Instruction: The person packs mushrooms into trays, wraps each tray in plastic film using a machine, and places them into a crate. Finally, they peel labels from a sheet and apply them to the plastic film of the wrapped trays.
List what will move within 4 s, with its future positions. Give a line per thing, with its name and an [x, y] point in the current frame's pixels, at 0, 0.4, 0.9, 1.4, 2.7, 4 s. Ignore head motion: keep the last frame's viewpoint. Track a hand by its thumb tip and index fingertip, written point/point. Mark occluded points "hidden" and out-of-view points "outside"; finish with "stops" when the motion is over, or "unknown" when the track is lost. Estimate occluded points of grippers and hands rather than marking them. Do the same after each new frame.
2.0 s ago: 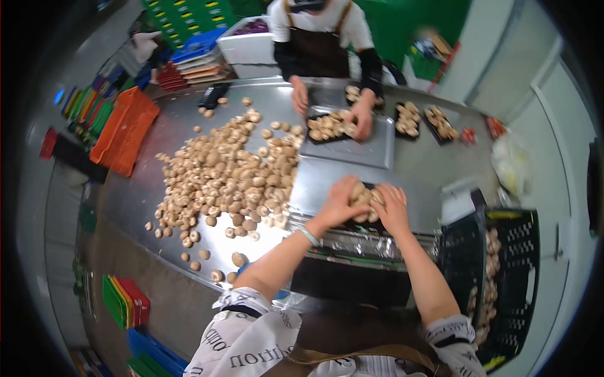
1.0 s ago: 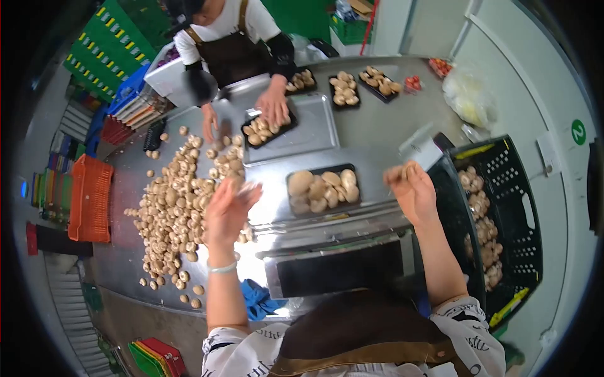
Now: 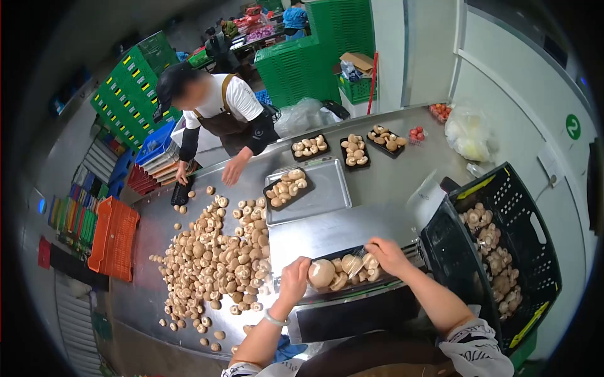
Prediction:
black tray of mushrooms: [345, 270] [358, 320] [363, 321] [385, 329] [519, 297] [493, 297]
clear plastic wrapping film: [345, 270] [355, 295] [352, 279] stops
left hand: [307, 263]/[309, 265] [325, 307]/[326, 313] [322, 318]/[317, 317] [364, 312]/[372, 300] [499, 273]/[509, 268] [484, 280]/[488, 278]
right hand: [366, 249]/[369, 249] [379, 295]/[385, 298] [396, 304]/[399, 300] [406, 322]/[407, 321] [526, 295]/[528, 289] [477, 312]/[470, 315]

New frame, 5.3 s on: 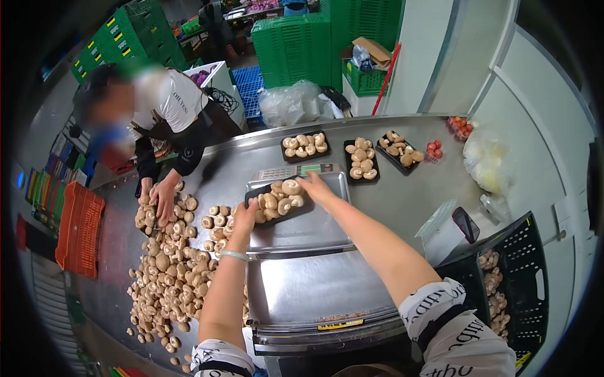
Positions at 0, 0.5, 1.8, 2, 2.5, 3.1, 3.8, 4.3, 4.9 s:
black tray of mushrooms: [279, 200] [313, 231] [355, 290] [347, 292] [347, 292] [347, 292] [351, 322] [366, 375] [355, 370]
clear plastic wrapping film: [347, 332] [347, 332] [347, 332] [347, 332] [344, 336] [348, 286] [350, 314] [365, 362] [346, 325]
left hand: [254, 200]/[248, 203] [289, 240]/[273, 227] [350, 310]/[348, 278] [301, 305]/[293, 291] [291, 339]/[286, 343] [313, 270]/[307, 269] [321, 312]/[314, 316] [324, 376]/[321, 368] [318, 370]/[312, 368]
right hand: [298, 179]/[305, 174] [341, 222]/[346, 206] [369, 309]/[375, 287] [398, 305]/[406, 289] [396, 323]/[401, 323] [380, 253]/[383, 254] [379, 296]/[381, 296] [403, 345]/[402, 347] [392, 350]/[394, 348]

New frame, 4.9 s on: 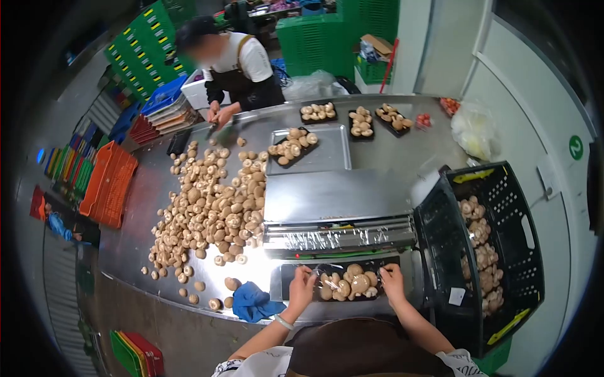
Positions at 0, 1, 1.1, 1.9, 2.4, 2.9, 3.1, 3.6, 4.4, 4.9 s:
black tray of mushrooms: [347, 283] [381, 337] [387, 343] [530, 291] [487, 311] [475, 316] [467, 321] [465, 317] hidden hidden
sheet of green and white labels: [425, 185] [425, 185] [425, 185] [425, 185] [425, 185] [425, 185] [425, 185] [425, 185] [425, 185] [426, 216]
left hand: [314, 273]/[308, 271] [377, 310]/[381, 293] [381, 321]/[386, 307] [502, 274]/[506, 273] [461, 297]/[460, 304] [461, 290]/[458, 295] [459, 292]/[459, 299] [474, 289]/[474, 290] [418, 149]/[420, 145] [419, 239]/[430, 234]
right hand: [381, 268]/[383, 268] [381, 329]/[370, 327] [379, 341]/[368, 337] [537, 290]/[540, 285] [494, 314]/[496, 302] [488, 321]/[484, 307] [480, 325]/[477, 315] [471, 321]/[473, 317] [477, 285]/[479, 280] [511, 224]/[501, 211]

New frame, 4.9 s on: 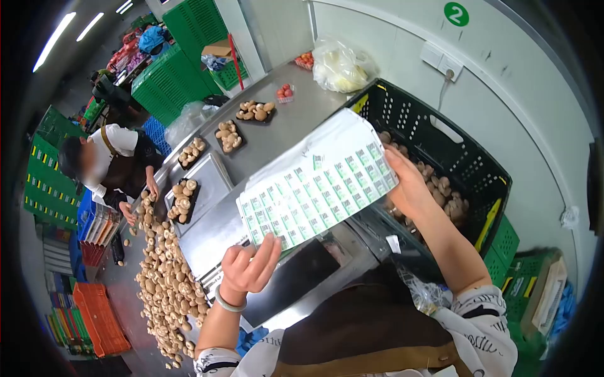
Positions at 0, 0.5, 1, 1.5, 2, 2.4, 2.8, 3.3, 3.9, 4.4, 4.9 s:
sheet of green and white labels: [316, 188] [302, 255] [304, 264] [293, 249] [307, 253] [316, 254] [320, 238] [319, 251] [329, 257] [308, 256] [304, 259]
left hand: [266, 248]/[271, 239] [248, 274]/[219, 246] [234, 283]/[234, 283] [238, 252]/[235, 250] [253, 240]/[251, 240] [260, 231]/[257, 230] [268, 219]/[265, 218] [264, 233]/[265, 233] [274, 226]/[275, 226] [263, 219]/[265, 222] [259, 226]/[262, 228]
right hand: [388, 156]/[371, 146] [353, 253]/[350, 224] [349, 239]/[355, 233] [351, 210]/[354, 197] [335, 201]/[336, 194] [359, 161]/[360, 156] [339, 202]/[346, 192] [333, 216]/[338, 206] [317, 225]/[320, 218] [386, 176]/[388, 174] [417, 192]/[417, 184]

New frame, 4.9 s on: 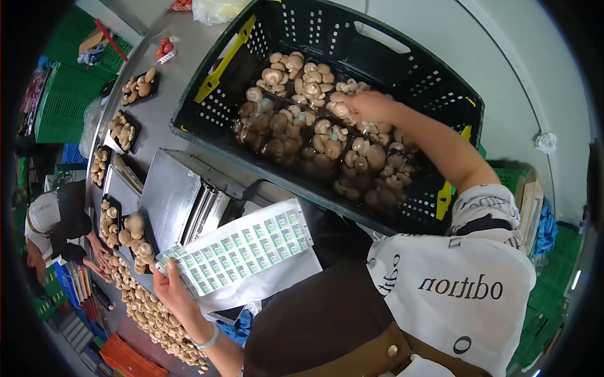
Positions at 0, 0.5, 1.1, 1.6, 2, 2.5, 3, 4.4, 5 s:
sheet of green and white labels: [239, 253] [248, 257] [269, 295] [263, 277] [235, 272] [230, 259] [209, 246] [223, 270] [214, 270]
left hand: [168, 261]/[173, 258] [174, 270]/[178, 266] [208, 285]/[206, 284] [171, 292]/[190, 296] [155, 302]/[160, 293] [151, 283]/[159, 277] [136, 289]/[139, 279] [203, 264]/[193, 260] [200, 251]/[194, 249]
right hand: [354, 124]/[351, 113] [397, 162]/[395, 156] [223, 298]/[219, 269] [273, 272]/[270, 254] [411, 120]/[415, 119] [380, 97]/[375, 94] [326, 77]/[320, 66] [227, 237]/[214, 213] [230, 229]/[223, 227]

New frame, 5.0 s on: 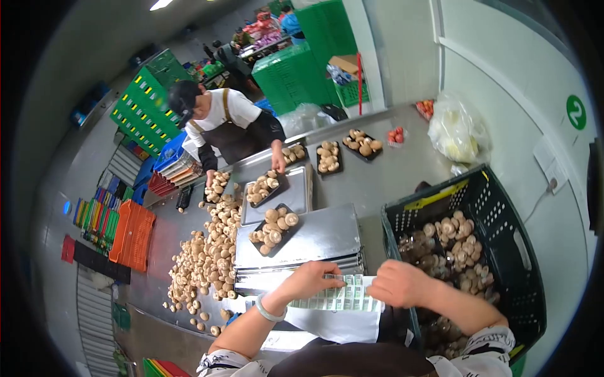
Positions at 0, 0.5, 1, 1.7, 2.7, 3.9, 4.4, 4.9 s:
black tray of mushrooms: [275, 230] [275, 230] [275, 230] [275, 230] [275, 230] [287, 235] [284, 243] [279, 245]
sheet of green and white labels: [335, 300] [131, 351] [169, 336] [286, 269] [368, 159] [364, 207] stops
left hand: [339, 284]/[334, 279] [105, 339]/[104, 341] unknown
right hand: [378, 293]/[379, 289] [408, 253]/[410, 249] unknown

